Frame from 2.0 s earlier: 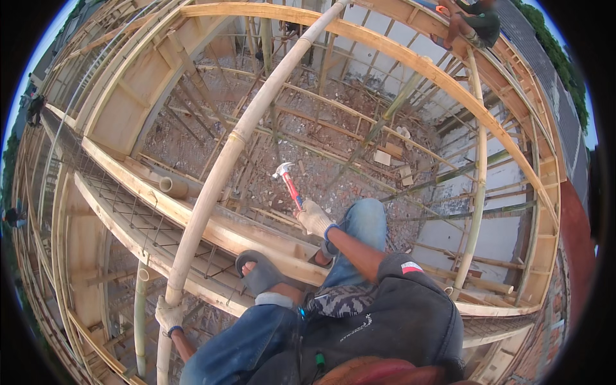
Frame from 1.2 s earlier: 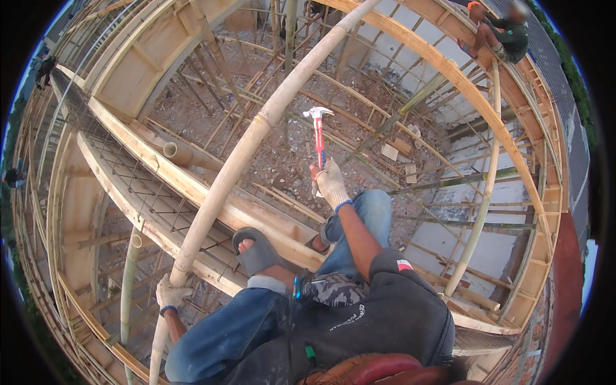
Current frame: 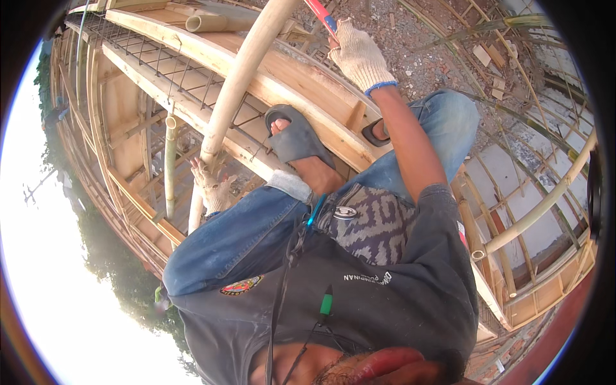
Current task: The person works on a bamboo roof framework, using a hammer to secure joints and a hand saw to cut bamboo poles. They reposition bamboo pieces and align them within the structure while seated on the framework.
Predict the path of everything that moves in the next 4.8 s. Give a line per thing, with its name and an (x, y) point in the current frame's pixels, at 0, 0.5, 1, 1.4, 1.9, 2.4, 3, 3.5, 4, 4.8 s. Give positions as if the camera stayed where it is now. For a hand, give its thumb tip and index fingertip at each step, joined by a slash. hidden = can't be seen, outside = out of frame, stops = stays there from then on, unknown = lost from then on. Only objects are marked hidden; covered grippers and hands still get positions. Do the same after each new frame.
red-handled claw hammer: (319, 10) (310, 14) (316, 13) (321, 12) (360, 1) (359, 4) (337, 8) (302, 11) (208, 145) (216, 123)
long pale bamboo pole: (244, 67) (277, 18) (278, 18) (274, 19) (289, 10) (289, 13) (280, 30) (274, 40) stops
left hand: (225, 178)/(193, 157) (234, 171)/(197, 156) (238, 158)/(198, 149) (235, 159)/(200, 149) (231, 146)/(211, 131) (225, 172)/(198, 159) (223, 181)/(197, 165) (209, 144)/(179, 123) (173, 134)/(186, 124) (227, 138)/(219, 132)
right hand: (329, 40)/(339, 33) (325, 47)/(334, 37) (323, 56)/(329, 51) (323, 56)/(327, 51) (345, 39)/(348, 37) (351, 46)/(354, 43) (334, 52)/(338, 47) (307, 68)/(315, 62) (252, 167)/(250, 136) unknown

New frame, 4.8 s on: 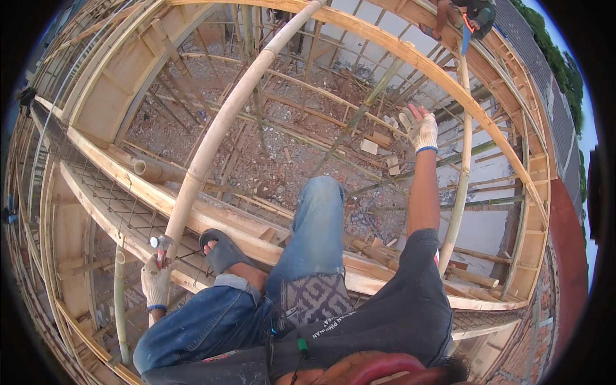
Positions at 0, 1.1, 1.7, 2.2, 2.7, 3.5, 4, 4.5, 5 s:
red-handled claw hammer: (161, 254) (133, 255) (125, 200) (131, 171) (133, 166) (136, 159) stops
left hand: (172, 264)/(165, 260) (147, 255)/(136, 239) (141, 202)/(128, 194) (127, 144)/(117, 141) (149, 152)/(137, 150) (158, 200)/(146, 203) (153, 206)/(147, 210) (146, 204)/(139, 204) (220, 237)/(205, 239)
right hand: (424, 108)/(419, 106) (339, 169)/(343, 164) (341, 171)/(342, 169) (339, 174)/(339, 172) (340, 178)/(341, 175) (378, 168)/(384, 165) (439, 128)/(438, 131) (394, 287)/(399, 285) (395, 288)/(394, 284)

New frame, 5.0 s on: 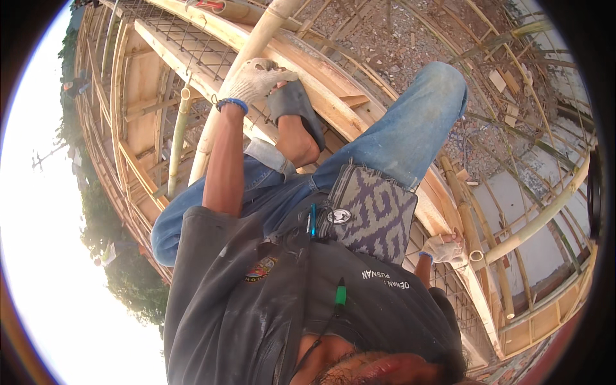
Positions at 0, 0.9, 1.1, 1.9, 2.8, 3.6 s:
left hand: (294, 83)/(279, 83) (337, 140)/(323, 125) (340, 145)/(321, 129) (326, 126)/(320, 128) (315, 127)/(310, 125) (314, 125)/(303, 117)
right hand: (455, 234)/(456, 228) (459, 226)/(460, 229) (460, 224)/(458, 224) (452, 231)/(452, 229) (442, 219)/(442, 222) (492, 169)/(493, 165)

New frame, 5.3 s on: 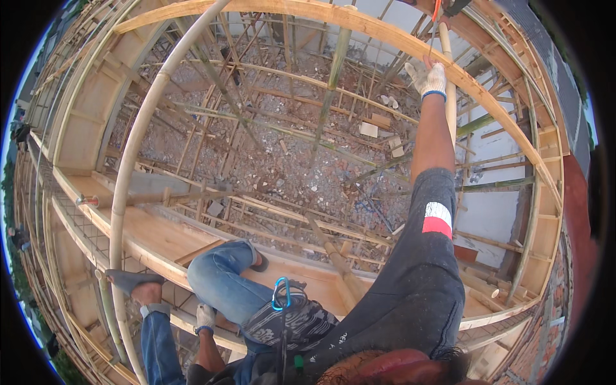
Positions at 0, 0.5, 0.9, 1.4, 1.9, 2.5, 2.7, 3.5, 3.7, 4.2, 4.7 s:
hand saw with orange handle: (434, 24) (434, 24) (440, 24) (357, 94) (162, 221) (153, 315) (140, 302) (116, 292) (123, 283) (113, 207) (115, 253)
left hand: (206, 300)/(211, 304) (207, 296)/(207, 296) (209, 297)/(207, 296) (217, 284)/(215, 284) (210, 277)/(204, 276) (149, 292)/(138, 283) (133, 287)/(129, 279) (68, 293)/(61, 279) (95, 315)/(91, 302) (262, 363)/(261, 361) (283, 354)/(285, 351)
right hand: (437, 61)/(428, 57) (441, 59)/(435, 53) (437, 47)/(433, 42) (363, 112)/(359, 111) (219, 227)/(209, 225) (186, 330)/(179, 320) (159, 306)/(159, 312) (172, 281)/(172, 277) (166, 282)/(170, 277) (147, 211)/(162, 213) (142, 257)/(147, 252)

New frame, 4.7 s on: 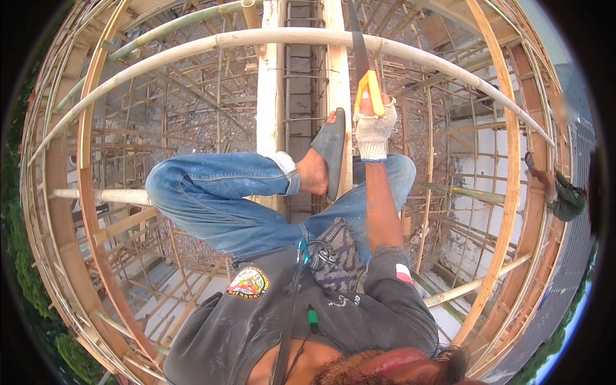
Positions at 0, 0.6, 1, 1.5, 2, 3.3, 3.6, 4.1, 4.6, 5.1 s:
hand saw with orange handle: (361, 56) (333, 69) (340, 74) (342, 75) (352, 75) (336, 73) (340, 76) (336, 74) (326, 68) (326, 74)
left hand: (222, 243)/(223, 243) (131, 155)/(132, 155) (234, 134)/(224, 121) (274, 140)/(252, 131) (279, 136)/(257, 128) (275, 140)/(248, 128) (275, 140)/(249, 128) (276, 140)/(250, 129) (273, 138)/(249, 129) (265, 137)/(243, 128)
right hand: (364, 92)/(366, 95) (332, 106)/(339, 107) (340, 117)/(344, 120) (348, 123)/(349, 124) (357, 125)/(356, 128) (337, 117)/(338, 121) (339, 118)/(339, 121) (332, 120)/(335, 118) (327, 112)/(330, 119) (317, 114)/(324, 121)

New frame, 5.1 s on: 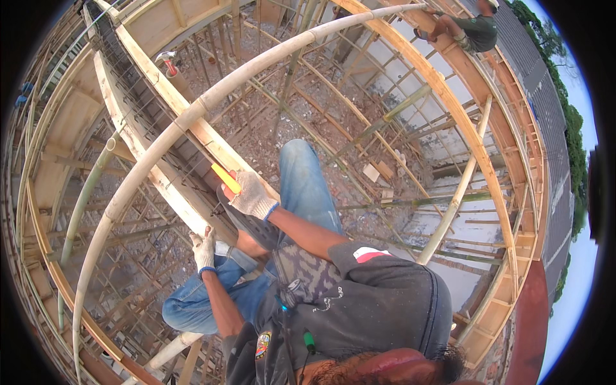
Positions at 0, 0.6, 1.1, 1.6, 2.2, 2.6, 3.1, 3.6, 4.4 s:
hand saw with orange handle: (200, 152) (197, 153) (201, 151) (202, 153) (204, 150) (209, 155) (212, 161) (207, 161) (206, 158)
long pale bamboo pole: (204, 104) (204, 104) (204, 104) (204, 104) (204, 104) (190, 122) (191, 124) (195, 119) (195, 119)
left hand: (211, 228)/(191, 234) (208, 229)/(189, 233) (211, 227)/(200, 232) (214, 228)/(197, 233) (187, 204)/(162, 203) (192, 145)/(170, 125) (190, 141)/(173, 127) (183, 144)/(169, 127) (182, 145)/(168, 129)
right hand: (221, 187)/(230, 186) (223, 187)/(231, 185) (225, 184)/(233, 183) (226, 185)/(234, 183) (228, 181)/(237, 181) (235, 189)/(240, 187) (234, 192)/(240, 191) (229, 196)/(233, 193) (228, 194)/(232, 189)

